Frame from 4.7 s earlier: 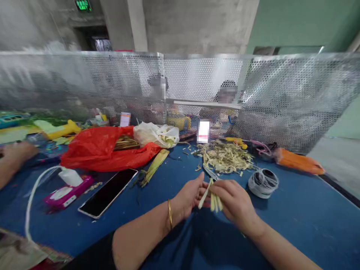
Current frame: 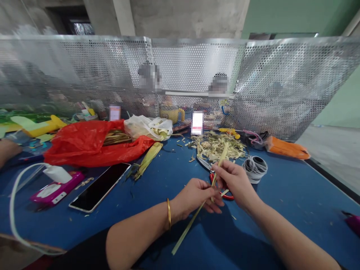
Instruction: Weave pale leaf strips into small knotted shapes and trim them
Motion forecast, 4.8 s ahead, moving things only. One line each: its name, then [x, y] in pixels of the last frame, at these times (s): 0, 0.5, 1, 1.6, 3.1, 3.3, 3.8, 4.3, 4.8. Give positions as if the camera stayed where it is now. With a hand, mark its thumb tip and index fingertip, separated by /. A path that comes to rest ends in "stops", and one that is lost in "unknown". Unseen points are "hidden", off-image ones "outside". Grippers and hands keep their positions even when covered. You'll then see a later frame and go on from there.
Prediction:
pale green leaf strips: [211, 189] [190, 177] [197, 176] [202, 175] [212, 178] [213, 177] [204, 174] stops
left hand: [221, 191]/[222, 200] [194, 166]/[201, 167] [199, 167]/[207, 172] [201, 165]/[211, 173] [213, 180]/[218, 179] [217, 181]/[217, 178] [207, 170]/[207, 171] [209, 174]/[209, 176] [207, 171]/[207, 174]
right hand: [212, 166]/[215, 174] [201, 197]/[198, 198] [197, 202]/[191, 201] [207, 171]/[210, 182] [216, 168]/[221, 179] [216, 168]/[222, 179] [216, 176]/[211, 172] [221, 165]/[217, 169] [214, 175]/[220, 182]

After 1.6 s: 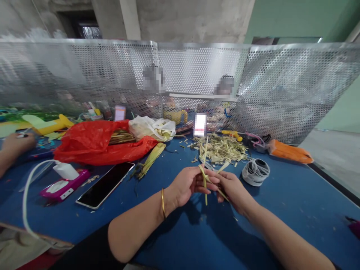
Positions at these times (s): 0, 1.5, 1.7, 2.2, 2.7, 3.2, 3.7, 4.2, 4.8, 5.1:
pale green leaf strips: [205, 175] [214, 179] [215, 178] [207, 174] [209, 175] [208, 175] [214, 183] [224, 202] [210, 178] [211, 181]
left hand: [204, 166]/[213, 174] [216, 181]/[220, 180] [219, 182]/[219, 179] [210, 171]/[209, 172] [212, 174]/[211, 177] [210, 172]/[210, 175] [216, 180]/[217, 183] [228, 204]/[229, 211] [216, 177]/[213, 182] [216, 181]/[214, 187]
right hand: [209, 172]/[212, 183] [218, 169]/[224, 180] [218, 169]/[225, 180] [218, 177]/[213, 173] [223, 166]/[220, 170] [217, 176]/[222, 183] [214, 173]/[215, 173] [225, 160]/[229, 170] [219, 176]/[216, 179] [218, 176]/[217, 181]

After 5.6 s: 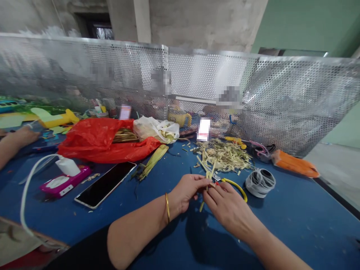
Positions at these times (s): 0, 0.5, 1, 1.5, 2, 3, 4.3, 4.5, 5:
pale green leaf strips: [209, 178] [207, 181] [206, 179] [212, 191] [215, 197] [213, 195] [207, 179] [208, 181] [213, 193]
left hand: [215, 182]/[213, 185] [212, 181]/[211, 181] [213, 181]/[210, 180] [220, 187]/[217, 192] [226, 202]/[224, 208] [222, 193]/[216, 198] [214, 179]/[212, 180] [214, 182]/[212, 181] [219, 191]/[217, 195]
right hand: [208, 201]/[203, 196] [207, 213]/[198, 204] [216, 192]/[221, 204] [218, 177]/[221, 187] [214, 188]/[216, 194] [220, 188]/[223, 195] [215, 188]/[221, 198] [215, 191]/[224, 204] [218, 177]/[225, 194]

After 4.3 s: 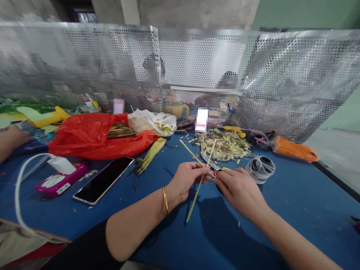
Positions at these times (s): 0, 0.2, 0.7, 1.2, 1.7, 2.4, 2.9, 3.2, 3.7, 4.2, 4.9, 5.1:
pale green leaf strips: [205, 169] [207, 171] [212, 182] [217, 199] [203, 171] [207, 175] [213, 175] [210, 174] [210, 175] [215, 175] [210, 174] [211, 174]
left hand: [213, 168]/[211, 169] [213, 172]/[211, 171] [218, 180]/[216, 185] [222, 191]/[222, 205] [205, 165]/[211, 168] [211, 168]/[215, 172] [215, 173]/[218, 176] [216, 173]/[214, 173] [217, 176]/[213, 176] [219, 182]/[218, 180] [211, 173]/[204, 169] [212, 174]/[204, 169]
right hand: [215, 178]/[221, 187] [214, 181]/[223, 193] [217, 167]/[224, 182] [218, 170]/[219, 177] [211, 186]/[206, 186] [201, 199]/[195, 197] [214, 169]/[217, 177] [213, 170]/[214, 178] [218, 175]/[213, 178] [218, 173]/[221, 180] [223, 182]/[215, 179] [219, 173]/[219, 178]

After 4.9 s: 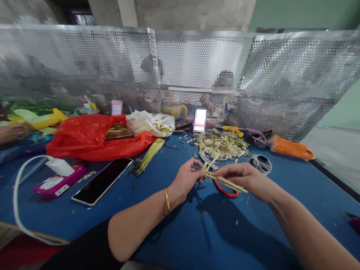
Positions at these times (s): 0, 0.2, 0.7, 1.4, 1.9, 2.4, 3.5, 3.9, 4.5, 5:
pale green leaf strips: [208, 173] [209, 173] [209, 173] [208, 173] [210, 175] [210, 175] [220, 193] [219, 190] [222, 201] [216, 191]
left hand: [209, 172]/[202, 168] [210, 173]/[203, 168] [212, 176]/[205, 173] [210, 176]/[206, 170] [210, 178]/[208, 175] [210, 179]/[208, 175] [218, 196]/[220, 199] [217, 197]/[217, 201] [221, 207]/[218, 213] [226, 194]/[215, 200]
right hand: [220, 180]/[213, 178] [216, 172]/[217, 177] [215, 175]/[225, 186] [215, 176]/[221, 187] [216, 176]/[221, 187] [216, 177]/[226, 189] [216, 180]/[221, 187] [219, 166]/[222, 175] [218, 166]/[222, 174] [223, 162]/[221, 165]

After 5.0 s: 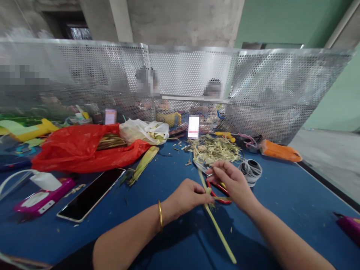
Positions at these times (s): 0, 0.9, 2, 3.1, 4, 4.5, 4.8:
pale green leaf strips: [208, 197] [198, 178] [196, 173] [210, 208] [197, 179] [197, 181] [194, 173]
left hand: [218, 200]/[208, 207] [208, 179]/[202, 185] [200, 169]/[199, 175] [220, 213]/[215, 221] [203, 174]/[203, 182] [205, 181]/[203, 178] [198, 171]/[199, 173]
right hand: [214, 168]/[213, 171] [200, 195]/[193, 191] [206, 181]/[209, 185] [201, 183]/[207, 190] [214, 178]/[208, 173] [197, 202]/[196, 206] [205, 181]/[204, 172]

